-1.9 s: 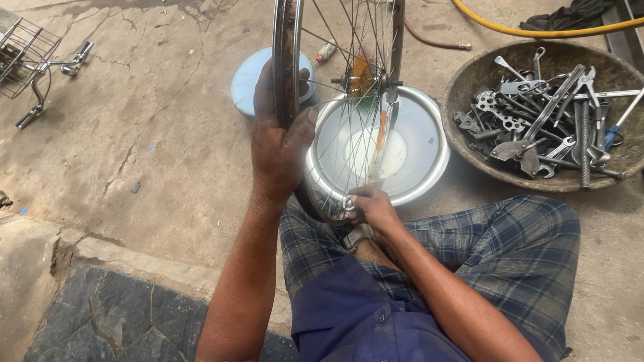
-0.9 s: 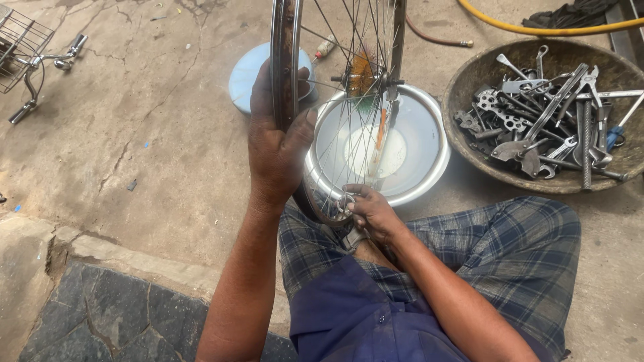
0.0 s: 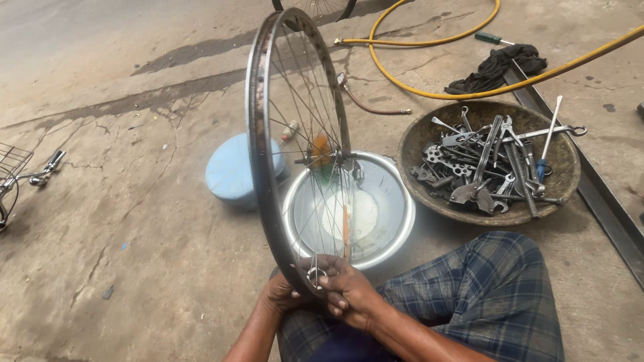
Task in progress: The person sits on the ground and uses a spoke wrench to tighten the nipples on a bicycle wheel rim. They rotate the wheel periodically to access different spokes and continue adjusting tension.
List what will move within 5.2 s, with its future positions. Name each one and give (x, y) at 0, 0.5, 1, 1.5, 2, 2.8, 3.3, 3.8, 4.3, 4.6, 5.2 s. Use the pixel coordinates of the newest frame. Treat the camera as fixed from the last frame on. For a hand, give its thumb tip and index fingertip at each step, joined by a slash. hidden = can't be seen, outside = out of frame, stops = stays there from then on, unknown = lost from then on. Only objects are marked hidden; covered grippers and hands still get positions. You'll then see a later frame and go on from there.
spoked metal bicycle wheel: (309, 154) (332, 152) (340, 155) (325, 159) (322, 168) (326, 170) (322, 171) (321, 169) (321, 172) (313, 158) (318, 156)
left hand: (311, 272)/(326, 262) (322, 274)/(326, 270) (322, 275)/(319, 268) (289, 203)/(238, 160) (276, 198)/(233, 166) (277, 203)/(238, 171) (277, 205)/(237, 174) (282, 205)/(239, 174) (272, 213)/(243, 183) (304, 258)/(308, 253) (319, 274)/(328, 265)
right hand: (322, 277)/(318, 258) (312, 287)/(309, 256) (312, 294)/(309, 266) (320, 281)/(306, 273) (336, 263)/(331, 259) (327, 275)/(329, 273) (331, 277)/(328, 274) (332, 274)/(320, 265) (331, 282)/(321, 268) (327, 282)/(323, 253) (333, 279)/(324, 258)

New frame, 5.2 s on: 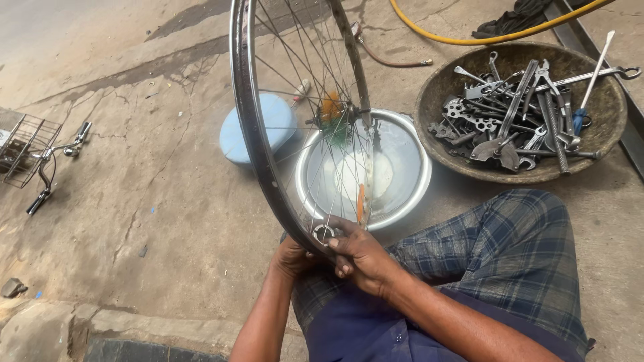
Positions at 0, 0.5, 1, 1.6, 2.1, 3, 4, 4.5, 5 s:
spoked metal bicycle wheel: (314, 116) (318, 116) (316, 118) (304, 122) (298, 125) (305, 121) (301, 130) (304, 127) (309, 130)
small round spoke wrench: (323, 234) (332, 231) (321, 235) (323, 247) (323, 249) (329, 243) (319, 249) (318, 244) (311, 241)
left hand: (320, 235)/(330, 226) (331, 226)/(323, 226) (315, 236)/(331, 227) (334, 239)/(332, 234) (322, 256)/(335, 240) (324, 233)/(335, 233) (265, 184)/(268, 184) (238, 128)/(197, 96) (269, 131)/(218, 89)
right hand: (330, 239)/(324, 220) (318, 237)/(324, 221) (321, 237)/(317, 215) (325, 247)/(329, 222) (332, 249)/(329, 222) (337, 247)/(331, 228) (325, 251)/(328, 230) (323, 246)/(309, 238) (305, 239)/(304, 236)

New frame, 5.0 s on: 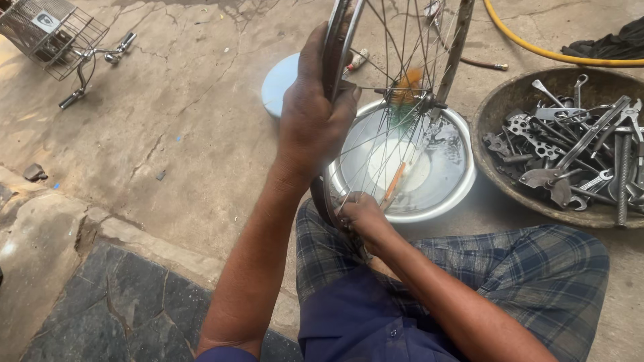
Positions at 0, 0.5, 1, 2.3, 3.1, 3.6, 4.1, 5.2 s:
spoked metal bicycle wheel: (394, 96) (389, 84) (384, 85) hidden hidden (353, 113) (400, 89) (391, 90)
small round spoke wrench: (342, 213) (348, 213) (347, 205) hidden hidden hidden (359, 202) (359, 207)
left hand: (349, 86)/(313, 21) (343, 154)/(300, 80) (344, 209)/(333, 198) unknown
right hand: (337, 209)/(336, 206) (351, 211)/(356, 196) (351, 207)/(352, 198) unknown

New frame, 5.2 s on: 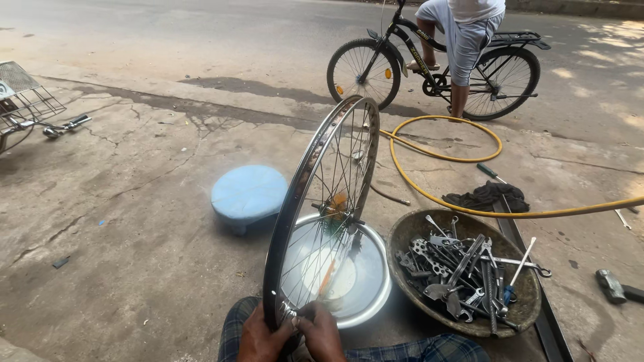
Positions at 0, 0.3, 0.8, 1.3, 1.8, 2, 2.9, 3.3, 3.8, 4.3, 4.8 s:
small round spoke wrench: (291, 312) (291, 310) hidden hidden hidden hidden (296, 317) (298, 319) (297, 309) (300, 309) (301, 304)
left hand: (294, 320)/(284, 302) (290, 318)/(282, 305) (291, 319)/(274, 296) (294, 279)/(264, 237) (293, 285)/(280, 254) (302, 286)/(286, 258) (307, 282)/(290, 257) (307, 282)/(290, 257) (284, 278)/(292, 276) (294, 300)/(312, 295) (293, 312)/(305, 301)
right hand: (296, 317)/(301, 311) (297, 315)/(301, 312) (299, 313)/(300, 302) (297, 315)/(290, 309) (297, 318)/(292, 312) (300, 324)/(298, 321) (297, 314)/(302, 309) (299, 316)/(293, 310) (300, 313)/(307, 291) (302, 308)/(303, 290) (301, 305)/(303, 287)

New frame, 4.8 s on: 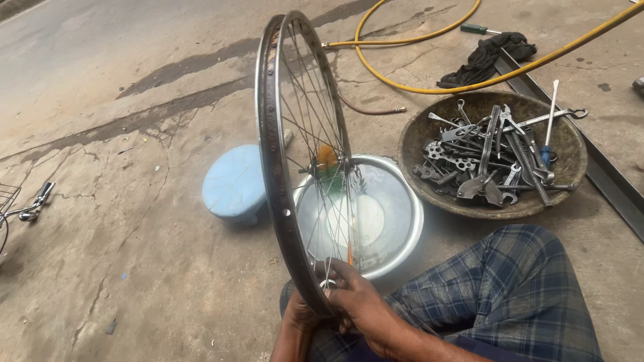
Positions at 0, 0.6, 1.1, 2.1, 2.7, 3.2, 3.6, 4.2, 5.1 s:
spoked metal bicycle wheel: (314, 163) (310, 163) (320, 162) (327, 174) (318, 164) (324, 156) (312, 163) (319, 183) (315, 166)
small round spoke wrench: (328, 287) (320, 284) (316, 280) (314, 292) (320, 285) (325, 282) (326, 281) (336, 279) (336, 287)
left hand: (327, 291)/(335, 273) (315, 291)/(327, 267) (319, 277)/(319, 267) (279, 209)/(263, 174) (258, 264)/(307, 270) (331, 289)/(325, 273) (324, 286)/(299, 257) (291, 219)/(253, 197) (243, 243)/(279, 236)
right hand: (327, 292)/(324, 266) (325, 290)/(324, 265) (310, 292)/(310, 263) (319, 292)/(312, 289) (328, 283)/(325, 282) (323, 285)/(320, 279) (323, 286)/(324, 271) (338, 275)/(333, 268) (339, 288)/(332, 262)

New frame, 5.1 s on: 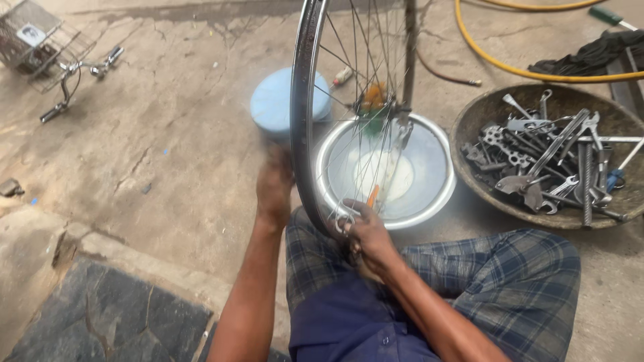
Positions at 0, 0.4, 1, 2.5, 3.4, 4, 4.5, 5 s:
spoked metal bicycle wheel: (362, 106) (375, 98) (359, 92) (380, 101) (377, 106) (367, 106) (358, 101) (358, 96)
thin metal spoke: hidden hidden hidden (370, 167) (393, 150) (450, 90) (453, 115) (439, 111)
left hand: (275, 153)/(308, 159) (328, 208)/(340, 200) (337, 213)/(349, 208) (326, 166)/(296, 114) (330, 184)/(298, 145) (327, 188)/(297, 148) (328, 191)/(292, 149) (333, 193)/(295, 150)
right hand: (346, 225)/(347, 203) (340, 221)/(337, 198) (339, 220)/(340, 195) (350, 190)/(346, 196) (396, 136)/(392, 142) (476, 77)/(469, 81) (470, 107)/(466, 116) (457, 108)/(457, 115)

